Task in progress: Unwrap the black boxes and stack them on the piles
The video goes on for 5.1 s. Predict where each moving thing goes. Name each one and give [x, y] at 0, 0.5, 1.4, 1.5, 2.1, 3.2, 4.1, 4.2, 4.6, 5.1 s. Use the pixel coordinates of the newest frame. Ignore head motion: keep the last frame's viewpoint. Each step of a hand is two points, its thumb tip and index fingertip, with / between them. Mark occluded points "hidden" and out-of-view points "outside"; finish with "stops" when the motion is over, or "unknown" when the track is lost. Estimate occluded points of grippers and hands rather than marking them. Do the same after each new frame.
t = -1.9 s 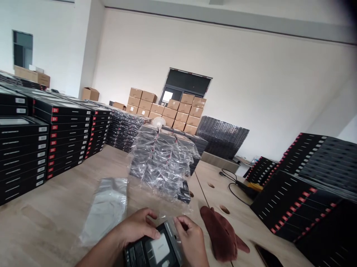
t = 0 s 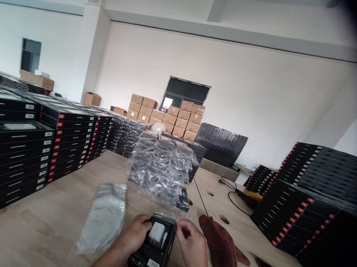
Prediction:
black charger box: [155, 241] [152, 242] [162, 230] [162, 231] [161, 231] [181, 232] [185, 232] [191, 235] [174, 232] [164, 202]
clear plastic bag: [166, 214] [165, 215] [171, 208] [174, 211] [166, 220] [180, 234] [182, 242] [188, 246] [173, 237] [161, 222]
left hand: [151, 223]/[157, 224] [150, 225]/[157, 225] [158, 217]/[159, 210] [156, 220]/[157, 213] [154, 233]/[152, 225] [164, 253]/[157, 241] [165, 263]/outside outside outside/[172, 237] [162, 225]/[157, 211]
right hand: [177, 224]/[176, 228] [174, 223]/[175, 230] [177, 228]/[174, 216] [175, 234]/[172, 224] [170, 240]/[167, 220] [191, 218]/[186, 218] [195, 218]/[189, 220] [198, 218]/[193, 220] [183, 215]/[177, 216] [159, 258]/[159, 263]

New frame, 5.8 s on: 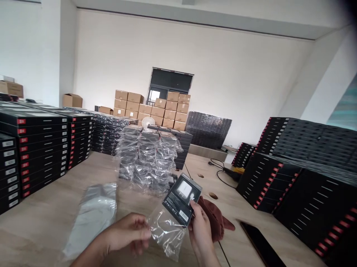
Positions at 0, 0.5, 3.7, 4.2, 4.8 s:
black charger box: [182, 199] [154, 195] hidden hidden hidden
clear plastic bag: [173, 221] [150, 216] hidden hidden hidden
black charger box: [4, 141] hidden hidden hidden [145, 227]
clear plastic bag: [92, 216] [92, 216] [93, 212] [120, 182] [174, 194]
left hand: [151, 232]/[151, 232] [151, 217]/[150, 205] unknown
right hand: [190, 199]/[190, 204] [150, 222]/[149, 214] [102, 209]/[103, 212] [125, 182]/[125, 186] [176, 202]/[175, 201]

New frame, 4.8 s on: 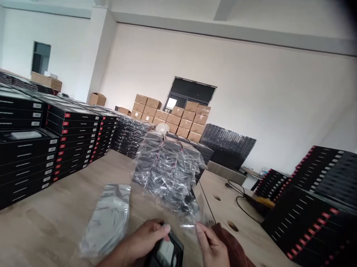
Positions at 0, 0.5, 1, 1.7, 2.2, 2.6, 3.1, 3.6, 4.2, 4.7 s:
black charger box: [167, 251] [160, 254] [158, 254] [160, 255] [159, 255] [160, 254] [157, 266] [161, 266] outside [158, 261]
clear plastic bag: [192, 216] [177, 228] [175, 234] [180, 230] [181, 222] [193, 225] [188, 223] [188, 226] [187, 226] [185, 225]
left hand: [169, 226]/[170, 241] [165, 231]/[162, 233] [166, 234]/[163, 236] [166, 238]/[162, 239] [165, 232]/[160, 236] [159, 232]/[154, 205] [158, 253]/[161, 231] [161, 253]/[162, 229] [161, 255]/[162, 231] [157, 240]/[164, 231]
right hand: [195, 227]/[193, 224] [177, 245]/[174, 245] [177, 244]/[176, 240] [181, 234]/[180, 236] [182, 241]/[180, 234] [203, 230]/[202, 228] [181, 231]/[178, 237] [178, 232]/[176, 241] [175, 232]/[173, 243] [181, 239]/[171, 230]

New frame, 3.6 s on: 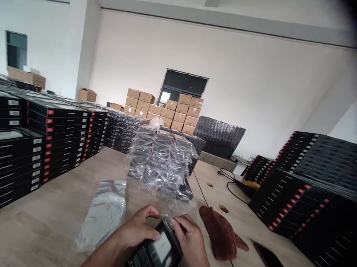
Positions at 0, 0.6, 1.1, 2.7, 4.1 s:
black charger box: [158, 250] [158, 252] [156, 246] [157, 230] [163, 221]
clear plastic bag: [183, 212] [182, 212] [180, 212] [170, 204] [166, 217]
left hand: [158, 239]/[159, 218] [158, 240]/[158, 220] [154, 227]/[161, 219] [152, 206]/[156, 203] [148, 236]/[151, 223]
right hand: [173, 218]/[172, 227] [171, 219]/[169, 229] [177, 224]/[167, 218] [177, 214]/[176, 221] [170, 232]/[170, 212]

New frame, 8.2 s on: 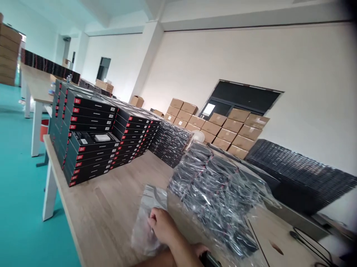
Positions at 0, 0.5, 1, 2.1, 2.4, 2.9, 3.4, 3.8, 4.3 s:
clear plastic bag: [150, 219] [175, 201] outside outside outside outside outside outside outside
right hand: [151, 221]/[150, 222] [182, 204]/[179, 209] outside outside outside outside unknown

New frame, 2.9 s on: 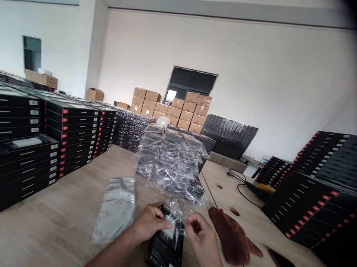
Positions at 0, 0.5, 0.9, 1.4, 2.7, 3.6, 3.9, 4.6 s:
black charger box: [167, 239] [173, 239] [168, 250] [166, 248] [167, 242] [167, 246] [166, 246] [167, 237]
clear plastic bag: [180, 213] [195, 213] [207, 212] [201, 214] [190, 211] [189, 211] [192, 210] [193, 208]
left hand: [172, 225]/[167, 225] [169, 229]/[169, 203] [168, 241]/[172, 218] [166, 236]/[168, 213] [164, 222]/[167, 211] [167, 228]/[174, 221] [166, 231]/[175, 229] [165, 218]/[168, 206]

